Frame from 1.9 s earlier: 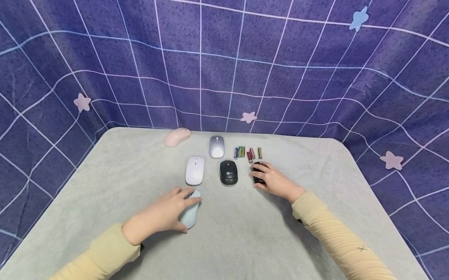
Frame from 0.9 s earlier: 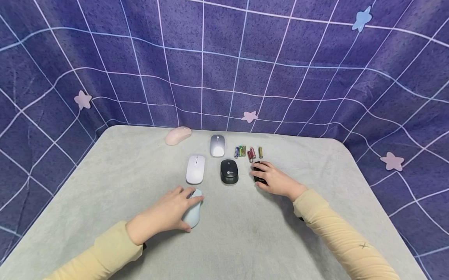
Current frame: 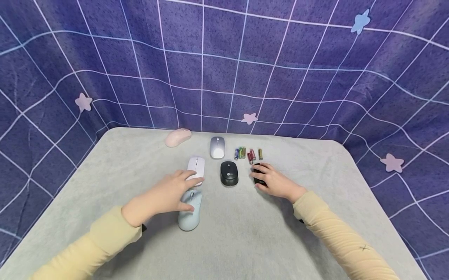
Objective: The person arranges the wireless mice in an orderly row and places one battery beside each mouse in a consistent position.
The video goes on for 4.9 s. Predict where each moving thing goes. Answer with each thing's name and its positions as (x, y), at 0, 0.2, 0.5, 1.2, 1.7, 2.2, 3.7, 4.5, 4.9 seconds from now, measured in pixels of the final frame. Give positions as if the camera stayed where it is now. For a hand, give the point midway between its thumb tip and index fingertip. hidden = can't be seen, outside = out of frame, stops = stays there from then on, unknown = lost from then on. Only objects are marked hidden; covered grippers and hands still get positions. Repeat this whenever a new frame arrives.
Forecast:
left hand: (194, 194) (195, 184) (195, 173) (191, 153) (189, 144) (185, 140) (180, 138) stops

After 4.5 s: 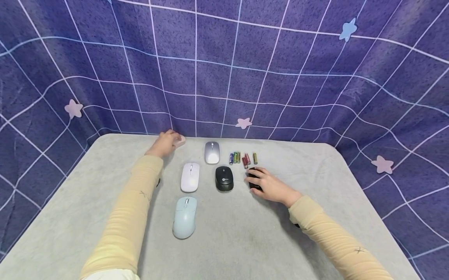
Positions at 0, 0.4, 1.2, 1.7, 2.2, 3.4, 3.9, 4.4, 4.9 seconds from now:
pink mouse: (174, 143) (173, 144) (174, 144) (177, 144) (182, 144) (201, 162) (211, 178) (217, 191) (220, 202)
left hand: (173, 142) (172, 144) (175, 145) (179, 144) (182, 145) (200, 166) (208, 182) (214, 196) (219, 206)

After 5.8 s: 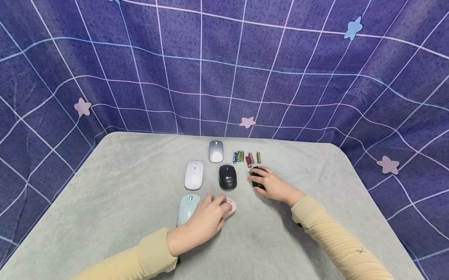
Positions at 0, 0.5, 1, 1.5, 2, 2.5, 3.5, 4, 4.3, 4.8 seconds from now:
left hand: (223, 214) (222, 216) (218, 218) (217, 219) (216, 222) (221, 220) (232, 221) stops

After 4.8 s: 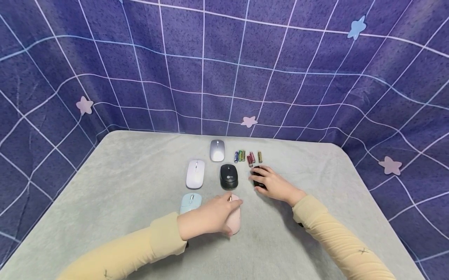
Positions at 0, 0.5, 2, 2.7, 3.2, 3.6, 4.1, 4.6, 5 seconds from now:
left hand: (233, 218) (221, 211) (193, 222) stops
right hand: (247, 182) (248, 182) (247, 182) (236, 169) (223, 159) (215, 153) (208, 151) (204, 153) (203, 153)

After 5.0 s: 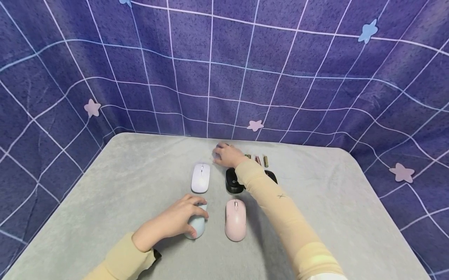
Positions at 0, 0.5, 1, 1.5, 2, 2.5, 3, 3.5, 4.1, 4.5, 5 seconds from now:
silver-gray mouse: (220, 154) (221, 154) (223, 153) (229, 150) (236, 148) (246, 147) (258, 152) (267, 168) (272, 189) (272, 200) (272, 211)
right hand: (209, 157) (209, 157) (213, 156) (218, 153) (225, 150) (234, 150) (245, 155) (254, 173) (258, 196) (259, 208) (260, 216)

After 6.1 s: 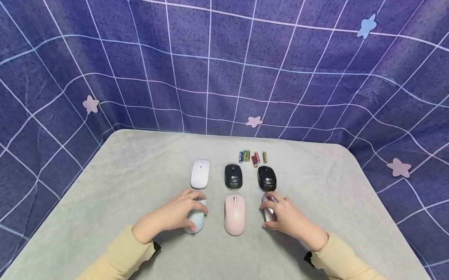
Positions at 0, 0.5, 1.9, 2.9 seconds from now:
left hand: (197, 222) (197, 220) (200, 183) (200, 183)
right hand: (258, 217) (258, 216) (258, 203) (242, 162)

